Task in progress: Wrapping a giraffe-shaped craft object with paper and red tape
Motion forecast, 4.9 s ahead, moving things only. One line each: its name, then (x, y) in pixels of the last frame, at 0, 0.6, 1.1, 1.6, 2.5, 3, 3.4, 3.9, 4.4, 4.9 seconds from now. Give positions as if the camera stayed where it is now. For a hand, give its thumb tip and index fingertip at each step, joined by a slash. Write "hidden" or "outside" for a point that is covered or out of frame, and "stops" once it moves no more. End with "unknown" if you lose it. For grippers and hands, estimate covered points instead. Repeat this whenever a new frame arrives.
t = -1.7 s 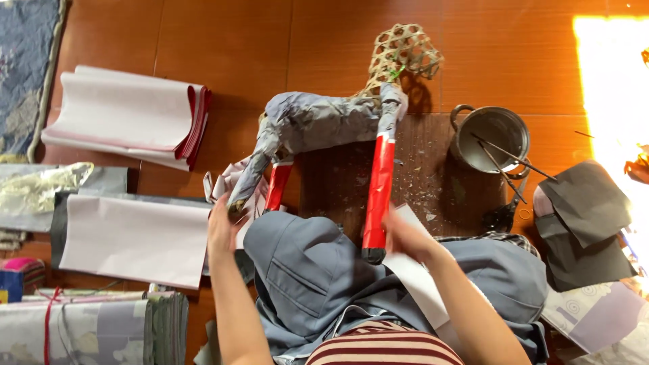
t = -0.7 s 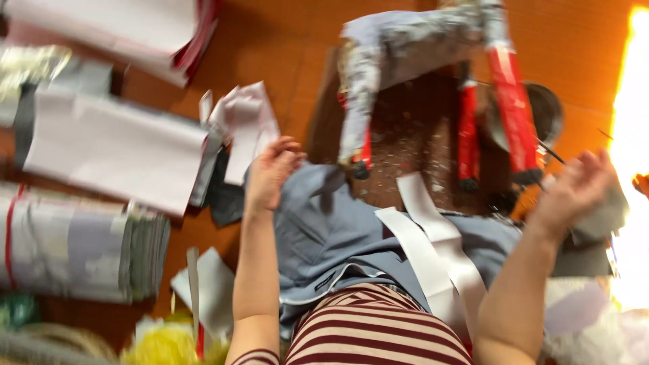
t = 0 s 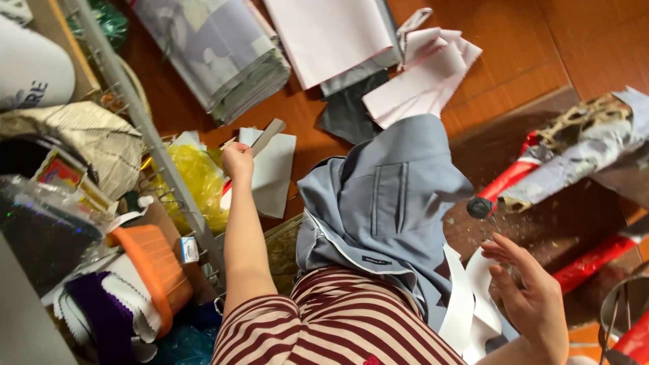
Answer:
light blue paper sheet: hidden hidden hidden hidden (301, 35) outside outside (351, 49) (462, 96) (504, 50)
white printed sheet with ragged edge: hidden hidden hidden hidden hidden (376, 32) outside (345, 53) (463, 92) (489, 119)
curled white printed sheet: hidden hidden hidden hidden hidden (342, 80) (344, 23) stops
left hand: (248, 149)/(249, 148) (308, 91)/(301, 89) (321, 69)/(308, 56) (323, 62)/(308, 57) (309, 58)/(307, 58) (311, 10)/outside outside (305, 69)/(319, 47) (367, 50)/(392, 38) (432, 101)/(425, 49)
right hand: (494, 267)/(497, 236) (496, 268)/(500, 239) (478, 247)/(481, 222) (466, 241)/(470, 218) (460, 241)/(463, 217) (445, 269)/(435, 251) unknown

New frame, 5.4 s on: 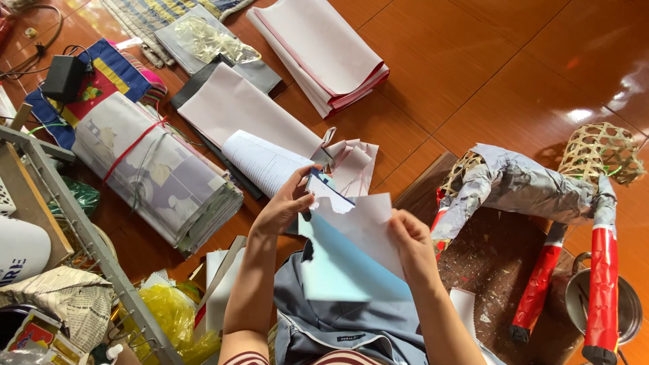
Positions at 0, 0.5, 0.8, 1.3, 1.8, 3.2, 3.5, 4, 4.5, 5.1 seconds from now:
light blue paper sheet: (345, 264) (339, 263) (345, 265) (296, 204) (171, 170) stops
white printed sheet with ragged edge: (367, 228) (394, 223) (407, 224) (480, 213) (524, 196) (447, 304) (373, 286) (387, 274) (392, 318) (484, 302)
torn half of printed sheet: hidden hidden hidden hidden hidden hidden hidden hidden (340, 253) (298, 227)
left hand: (313, 195)/(315, 167) (334, 226)/(335, 188) (347, 215)/(345, 210) (213, 181)/(226, 179) (145, 230)/(127, 235) (444, 261)/(445, 263) (379, 243)/(378, 243) (367, 254)/(372, 233) (366, 250)/(371, 231) (289, 220)/(291, 209)
right hand: (389, 220)/(390, 239) (425, 209)/(422, 210) (414, 209)/(424, 204) (564, 204)/(566, 202) (625, 227)/(625, 217) (449, 249)/(445, 264) (418, 267)/(411, 257) (407, 259)/(409, 256) (419, 346)/(411, 335) (524, 313)/(531, 317)

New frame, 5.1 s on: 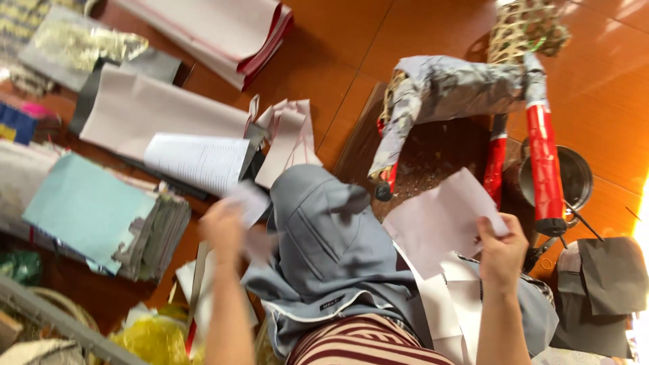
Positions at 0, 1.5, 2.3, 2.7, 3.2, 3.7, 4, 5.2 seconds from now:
paper-wrapped giraffe frame: (467, 88) (467, 88) (462, 89) (460, 94) (457, 100) (453, 105) stops
white printed sheet with ragged edge: (443, 220) (366, 182) (372, 167) (377, 181) (386, 194) (386, 195) (383, 190) (371, 191)
torn half of printed sheet: (248, 215) (222, 238) stops
left hand: (238, 210)/(236, 199) (355, 162)/(370, 171) (386, 166)/(370, 161) (396, 162)/(371, 145) (410, 182)/(384, 143) (406, 190)/(385, 159) (403, 188)/(387, 161) (383, 183)/(381, 171)
right hand: (479, 217)/(487, 218) (398, 199)/(410, 176) (390, 156)/(404, 149) (377, 153)/(399, 138) (403, 170)/(414, 159) (392, 194)/(397, 202) (392, 187)/(398, 195) (372, 206)/(392, 172)

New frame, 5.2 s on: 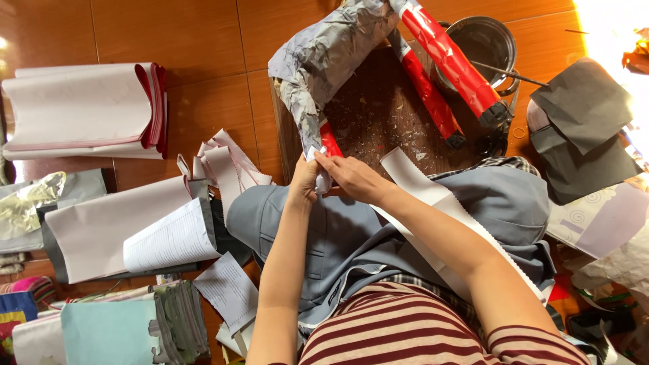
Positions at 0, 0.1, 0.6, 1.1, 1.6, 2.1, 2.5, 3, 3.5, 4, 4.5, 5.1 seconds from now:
paper-wrapped giraffe frame: (337, 49) (336, 46) (352, 38) (350, 42) (340, 45) (340, 42) (334, 45) (338, 42) (333, 44) stops
white printed sheet with ragged edge: (320, 172) (320, 173) (315, 164) (298, 170) (295, 172) (300, 175) (302, 175) (326, 171) (320, 168) stops
black paper square: (583, 103) (583, 103) (583, 103) (583, 103) (583, 103) (588, 107) (580, 110) (402, 169) (348, 207) (341, 204) (332, 199) (331, 191)
left hand: (326, 159)/(319, 148) (323, 159)/(318, 148) (324, 165)/(324, 159) (313, 161)/(309, 154) (307, 152)/(306, 144) (309, 148)/(307, 152) (305, 146)/(307, 158) (340, 139)/(307, 141) (291, 172)/(281, 165) (307, 168)/(300, 148) (295, 202)/(281, 190) (294, 200)/(328, 196)
right hand: (320, 191)/(313, 153) (320, 192)/(313, 155) (331, 165)/(317, 156) (435, 246)/(417, 227) (564, 130)/(555, 137) (552, 125)/(546, 127) (573, 110)/(586, 116) (411, 158)/(411, 157) (349, 174)/(343, 178) (355, 167)/(349, 171) (346, 194)/(344, 168) (344, 184)/(341, 148)

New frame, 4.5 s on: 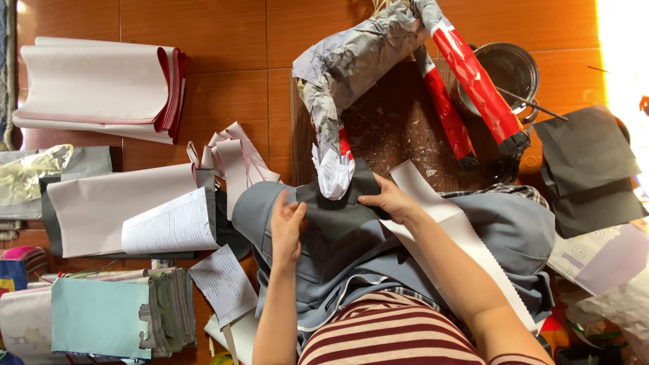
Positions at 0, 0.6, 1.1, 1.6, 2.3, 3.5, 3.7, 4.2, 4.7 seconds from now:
white printed sheet with ragged edge: (334, 174) (334, 174) (334, 174) (318, 158) hidden hidden hidden hidden hidden
black paper square: (340, 206) (340, 198) (320, 198) (318, 184) (338, 180) (341, 192) (342, 193) (338, 193) (334, 194)
red strip with white backing: (451, 223) (451, 223) (451, 223) (451, 223) (451, 223) (451, 223) (451, 223) (451, 223) (430, 209)
left hand: (303, 204)/(290, 191) (302, 202)/(335, 202) (306, 192)/(324, 189) (332, 183)/(328, 181) (342, 158)/(329, 146) (351, 170)/(345, 167) (353, 169)/(345, 163) (351, 166)/(344, 166) (349, 170)/(342, 172)
right hand: (354, 203)/(354, 177) (353, 193)/(354, 156) (347, 218)/(336, 208) (330, 163)/(339, 153) (323, 156)/(331, 133) (343, 183)/(350, 164) (347, 179)/(353, 158) (336, 166)/(339, 148) (400, 169)/(412, 164)

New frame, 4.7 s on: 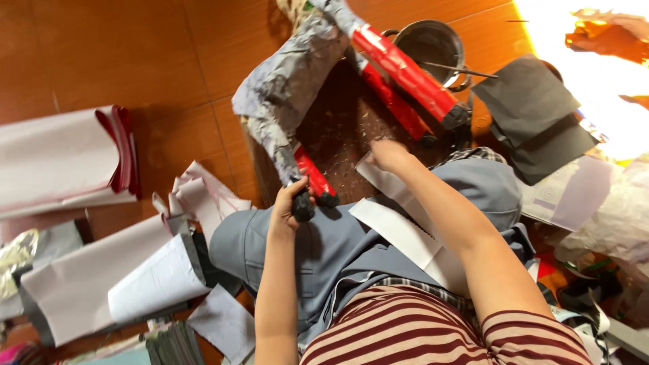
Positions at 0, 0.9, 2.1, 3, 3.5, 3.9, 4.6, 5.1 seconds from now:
black paper square: (302, 205) (301, 199) (306, 196) (316, 203) (316, 203) (316, 203) hidden hidden
red strip with white backing: (398, 193) (424, 181) (417, 131) (360, 189) (372, 178) (380, 176) stops
left hand: (311, 178)/(305, 181) (302, 171)/(306, 166) (307, 169)/(309, 175) (256, 184)/(282, 176) (292, 185)/(293, 182) (287, 186)/(290, 185) (329, 180)/(298, 166) (328, 178)/(306, 172)
right hand: (362, 162)/(373, 153) (394, 119)/(394, 111) (379, 95)/(373, 76) (303, 195)/(286, 188) (331, 196)/(334, 216) (316, 183)/(322, 179) (312, 177)/(317, 178) (316, 179)/(324, 173)

